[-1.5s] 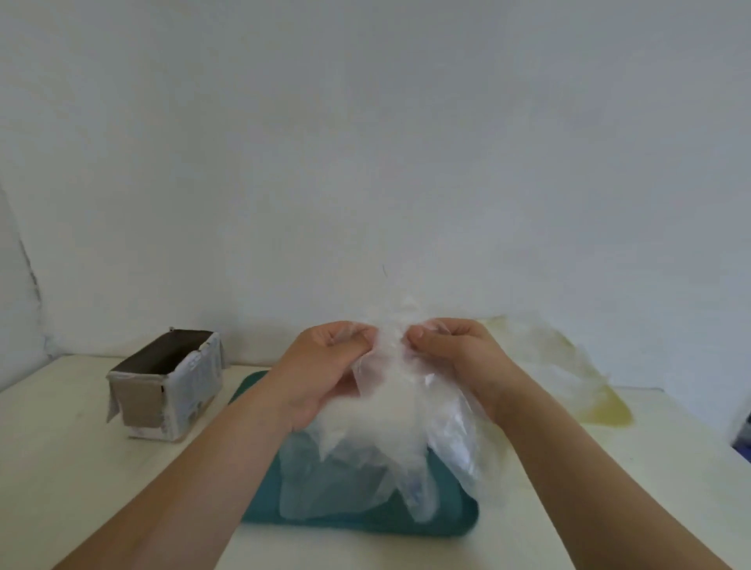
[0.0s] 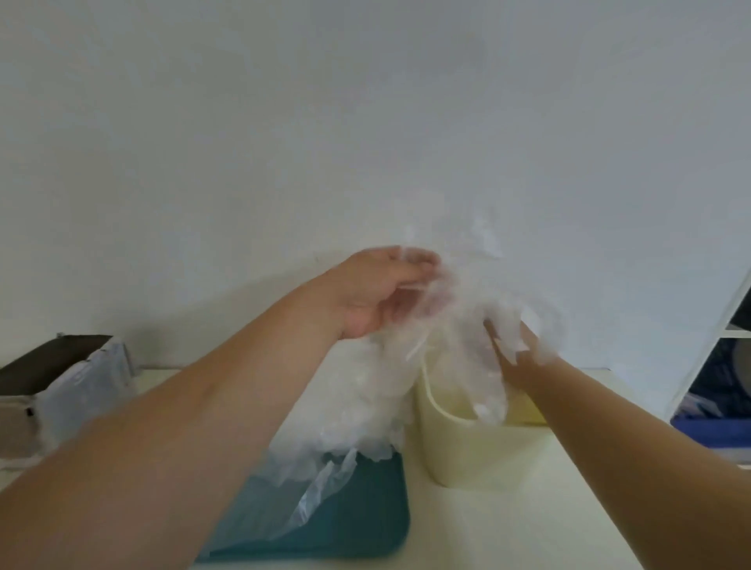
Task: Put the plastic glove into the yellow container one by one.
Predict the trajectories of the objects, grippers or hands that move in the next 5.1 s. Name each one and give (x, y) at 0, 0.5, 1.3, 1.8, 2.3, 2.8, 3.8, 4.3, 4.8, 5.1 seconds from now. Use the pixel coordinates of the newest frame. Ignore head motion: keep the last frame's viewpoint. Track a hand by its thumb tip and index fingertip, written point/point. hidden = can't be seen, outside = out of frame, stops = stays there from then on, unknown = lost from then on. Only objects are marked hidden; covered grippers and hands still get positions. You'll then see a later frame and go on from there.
clear plastic glove: (467, 323) (487, 368) (478, 386) (478, 386) hidden hidden hidden hidden hidden hidden
clear plastic glove: hidden hidden (269, 492) (269, 492) (230, 448) (260, 453) (241, 428) (251, 412) (327, 409) (340, 460)
left hand: (431, 277)/(437, 266) (449, 330)/(449, 321) (338, 353)/(346, 348) (251, 454)/(239, 436) (229, 405)/(219, 403) (219, 412)/(221, 388) (215, 365)/(215, 368) (211, 364)/(212, 367) (237, 401)/(236, 396) (271, 385)/(253, 381)
right hand: (485, 329)/(488, 319) (491, 300)/(472, 303) (442, 367)/(440, 343) (289, 406)/(292, 388) (256, 411)/(269, 342) (256, 378)/(273, 390) (248, 393)/(252, 398) (255, 398)/(268, 376) (324, 341)/(322, 356) (300, 402)/(302, 410)

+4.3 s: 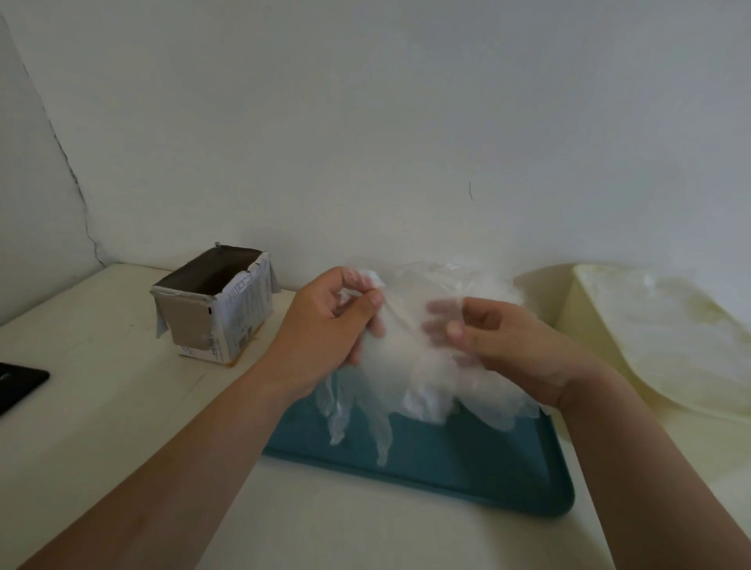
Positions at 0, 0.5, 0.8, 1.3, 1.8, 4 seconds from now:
clear plastic glove: (405, 347) (481, 358) (498, 413) (481, 414) (472, 380) (722, 328)
clear plastic glove: hidden hidden hidden (378, 367) (366, 372) (657, 318)
left hand: (374, 292)/(373, 295) (390, 333)/(389, 328) (417, 323)/(393, 315) (367, 350)/(338, 346) (390, 310)/(397, 279) (659, 282)/(678, 264)
right hand: (437, 334)/(429, 313) (494, 285)/(487, 301) (466, 346)/(466, 354) (450, 344)/(450, 354) (422, 329)/(420, 330) (716, 282)/(713, 257)

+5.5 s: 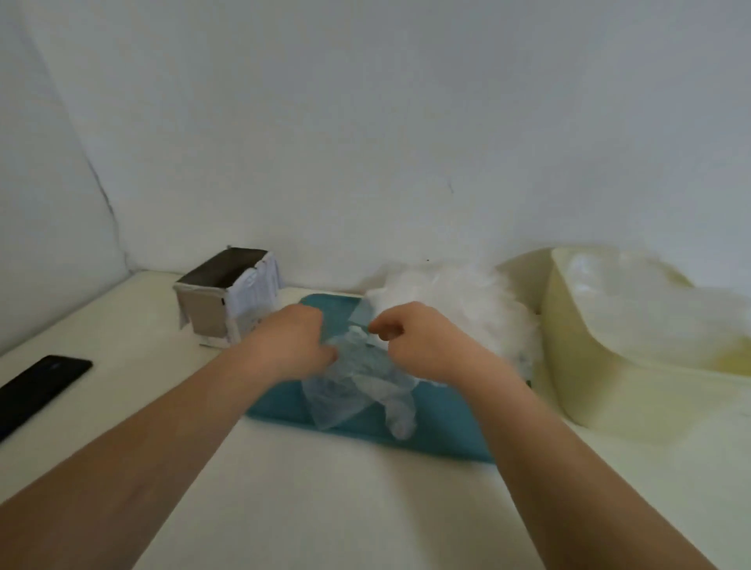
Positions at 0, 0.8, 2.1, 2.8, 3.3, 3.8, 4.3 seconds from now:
clear plastic glove: (358, 385) (376, 319) (409, 309) (418, 297) (417, 287) (440, 277) (462, 282)
left hand: (341, 345)/(316, 342) (377, 281)/(379, 261) (381, 310)/(380, 323) (392, 319)/(392, 325) (398, 305)/(410, 313) (402, 288)/(413, 308) (345, 329)/(340, 318)
right hand: (400, 346)/(371, 332) (405, 283)/(404, 290) (436, 269)/(434, 281) (453, 255)/(449, 266) (449, 251)/(446, 263) (478, 236)/(471, 248) (516, 233)/(506, 246)

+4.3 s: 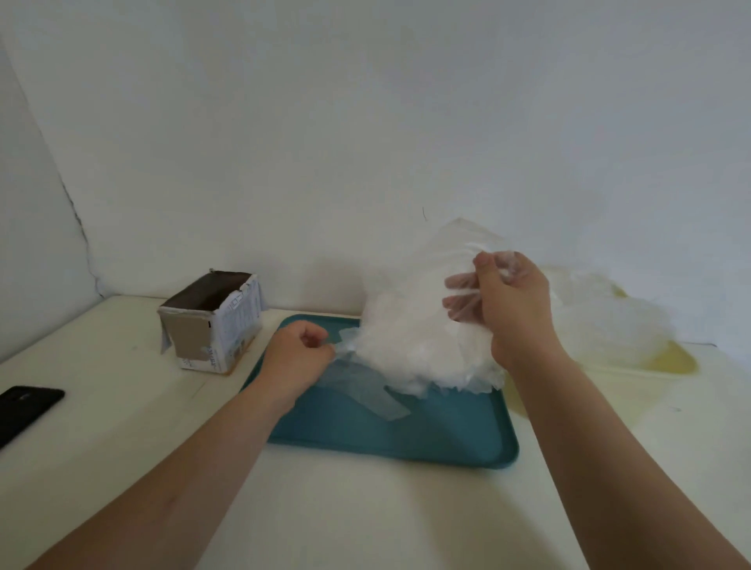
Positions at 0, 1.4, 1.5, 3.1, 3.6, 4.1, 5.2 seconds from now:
clear plastic glove: (440, 300) (429, 391) (403, 402) (589, 315) (607, 321) stops
clear plastic glove: (358, 378) (326, 357) (331, 357) (547, 242) (605, 306) (592, 303) (592, 303)
left hand: (330, 347)/(325, 337) (348, 274)/(332, 296) (361, 273)/(344, 298) (551, 195)/(549, 198) (568, 276)/(578, 280) (532, 257)/(531, 242) (385, 330)/(390, 333)
right hand: (484, 256)/(477, 267) (422, 330)/(442, 353) (398, 345)/(404, 360) (556, 294)/(578, 293) (688, 232)/(680, 198) (535, 336)/(526, 312) (420, 319)/(420, 308)

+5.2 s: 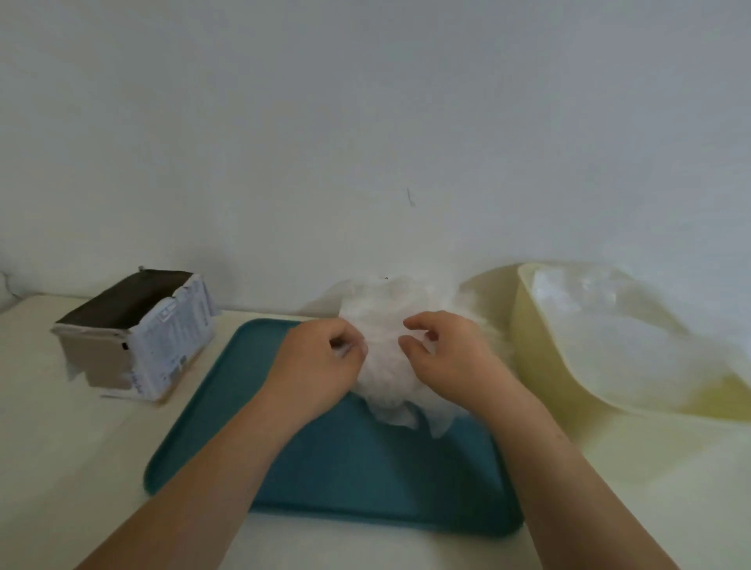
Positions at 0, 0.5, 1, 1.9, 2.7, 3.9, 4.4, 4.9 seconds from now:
clear plastic glove: (399, 370) (389, 377) (360, 388) (375, 382) (414, 425) (404, 384) (413, 415) (511, 399)
clear plastic glove: hidden hidden hidden hidden (349, 400) (310, 379) (293, 309) (419, 317)
left hand: (359, 346)/(365, 351) (350, 322)/(348, 333) (338, 279)/(328, 267) (384, 340)/(392, 346) (342, 380)/(341, 382) (350, 316)/(359, 314) (302, 270)/(309, 270) (391, 219)/(408, 216)
right hand: (403, 333)/(404, 315) (390, 312)/(393, 297) (397, 319)/(396, 339) (393, 316)/(386, 341) (391, 372)/(390, 382) (415, 301)/(405, 316) (387, 359)/(369, 361) (526, 294)/(518, 307)

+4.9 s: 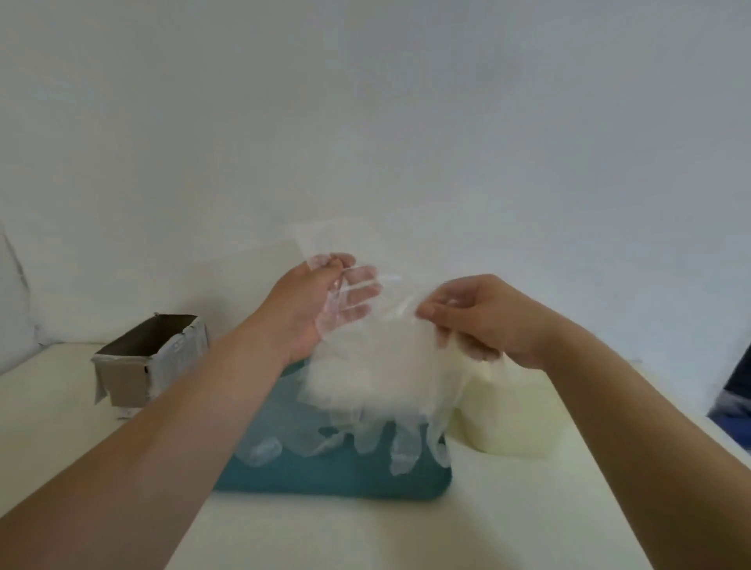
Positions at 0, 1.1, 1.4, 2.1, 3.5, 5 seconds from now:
clear plastic glove: (417, 376) (525, 343) (525, 343) (525, 343) hidden hidden
clear plastic glove: (352, 323) (508, 336) (508, 330) (508, 330) hidden hidden
clear plastic glove: hidden hidden hidden (301, 429) (381, 381) (368, 415)
clear plastic glove: hidden hidden hidden hidden (325, 365) (319, 332)
left hand: (343, 267)/(354, 264) (495, 320)/(501, 311) (453, 297)/(450, 281) (306, 364)/(321, 359) (301, 348)/(298, 339) (286, 334)/(287, 355)
right hand: (425, 310)/(423, 319) (515, 294)/(510, 284) (472, 362)/(471, 339) (350, 357)/(328, 349) (381, 330)/(377, 343) (353, 353)/(355, 368)

